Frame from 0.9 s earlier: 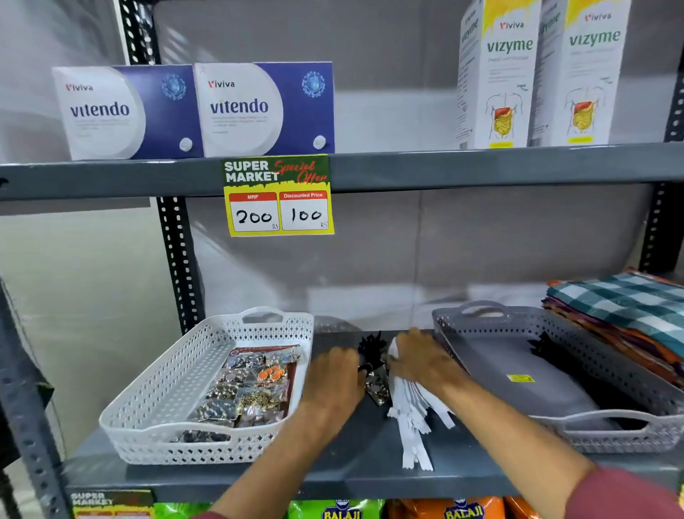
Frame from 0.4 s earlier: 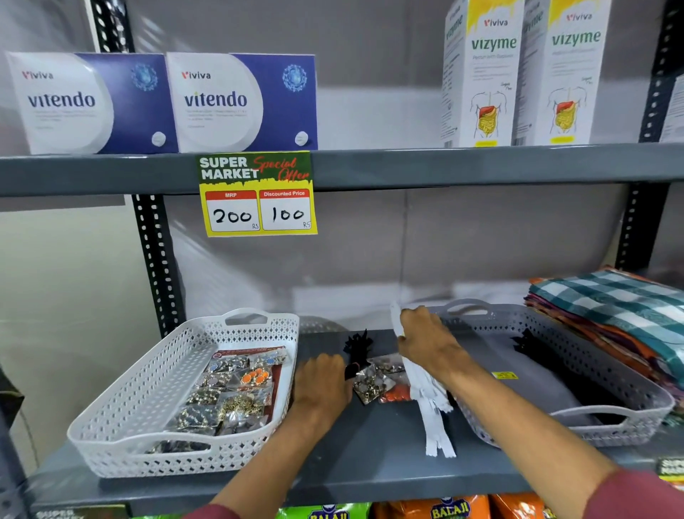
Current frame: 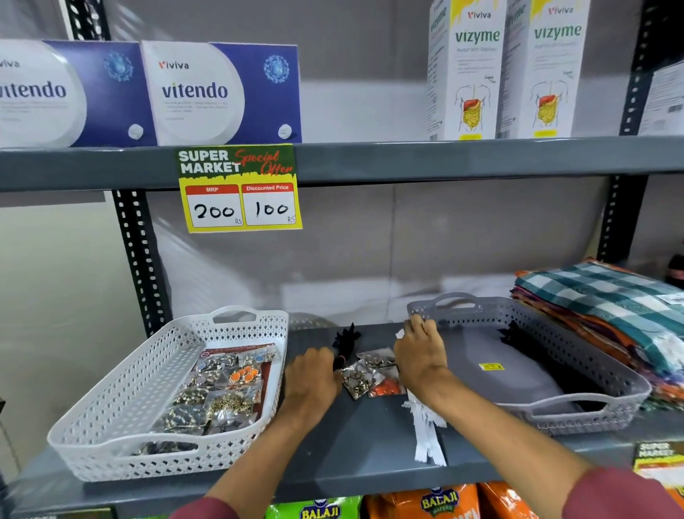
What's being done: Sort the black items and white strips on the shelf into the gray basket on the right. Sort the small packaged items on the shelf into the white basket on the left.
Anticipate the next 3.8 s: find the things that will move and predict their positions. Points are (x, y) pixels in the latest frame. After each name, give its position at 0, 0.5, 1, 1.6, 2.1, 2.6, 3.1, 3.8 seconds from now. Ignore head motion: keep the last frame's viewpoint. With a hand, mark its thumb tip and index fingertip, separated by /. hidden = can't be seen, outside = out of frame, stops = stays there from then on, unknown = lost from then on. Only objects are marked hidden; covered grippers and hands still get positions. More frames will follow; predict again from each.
bundle of black zippers: (344, 348) (400, 333) (404, 389) (396, 403) stops
packet of orange buttons: (387, 385) (387, 385) (387, 385) (387, 385) (387, 385) (387, 385) (387, 385) (343, 360)
packet of gold buttons: (358, 380) (358, 380) (358, 380) (358, 380) (355, 379) (343, 332) (313, 377) (313, 377)
packet of small metal buttons: hidden (320, 367) (320, 367) hidden hidden (306, 361) stops
left hand: (337, 365)/(328, 364) (403, 343)/(400, 353) (371, 344)/(364, 342) (326, 355)/(325, 342) (354, 368)/(348, 358) (304, 339)/(309, 338) (302, 317)/(313, 321) (295, 335)/(300, 337)
right hand: (400, 359)/(411, 345) (418, 304)/(424, 304) (396, 325)/(388, 322) (375, 348)/(371, 341) (380, 354)/(376, 354) (336, 323)/(335, 316) (322, 344)/(319, 336) (338, 352)/(334, 342)

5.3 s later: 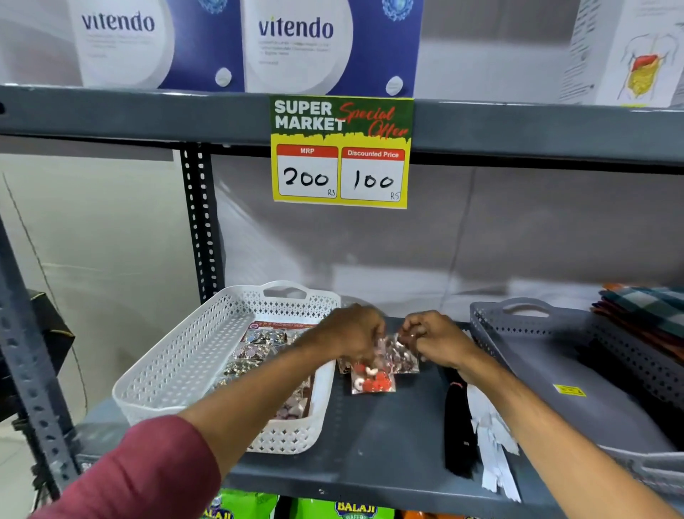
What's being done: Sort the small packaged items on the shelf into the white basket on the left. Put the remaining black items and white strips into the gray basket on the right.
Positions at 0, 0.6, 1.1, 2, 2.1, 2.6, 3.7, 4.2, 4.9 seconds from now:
bundle of white zippers: (492, 433) (492, 433) (492, 433) (492, 433) (492, 433) (492, 433) (492, 433) (488, 428) (563, 352)
bundle of black zippers: (460, 423) (460, 423) (460, 423) (460, 423) (460, 423) (460, 423) (460, 423) (454, 411) (502, 333)
packet of orange buttons: (373, 375) (261, 306) (258, 330) (258, 330) (258, 330) (258, 330) (258, 330) (258, 330) hidden
packet of gold buttons: (345, 366) (345, 366) (345, 366) (357, 364) (367, 346) (281, 313) hidden (259, 348) (259, 348)
packet of small metal buttons: (400, 355) (309, 308) (302, 334) (302, 334) (302, 334) (302, 334) hidden hidden hidden
packet of silver and gold buttons: hidden hidden hidden (397, 345) (403, 324) (316, 305) hidden (304, 342) (304, 342)
left hand: (381, 367)/(379, 342) (254, 297)/(266, 300) (299, 297)/(303, 297) (361, 353)/(361, 344) (366, 321)/(369, 324) (280, 300)/(286, 302) (413, 324)/(405, 326) (437, 376)/(445, 375) (506, 289)/(494, 297)
right hand: (407, 342)/(398, 342) (319, 300)/(312, 295) (335, 296)/(329, 295) (398, 344)/(406, 324) (402, 321)/(408, 303) (319, 308)/(323, 290) (460, 329)/(454, 324) (468, 370)/(461, 361) (554, 310)/(576, 309)

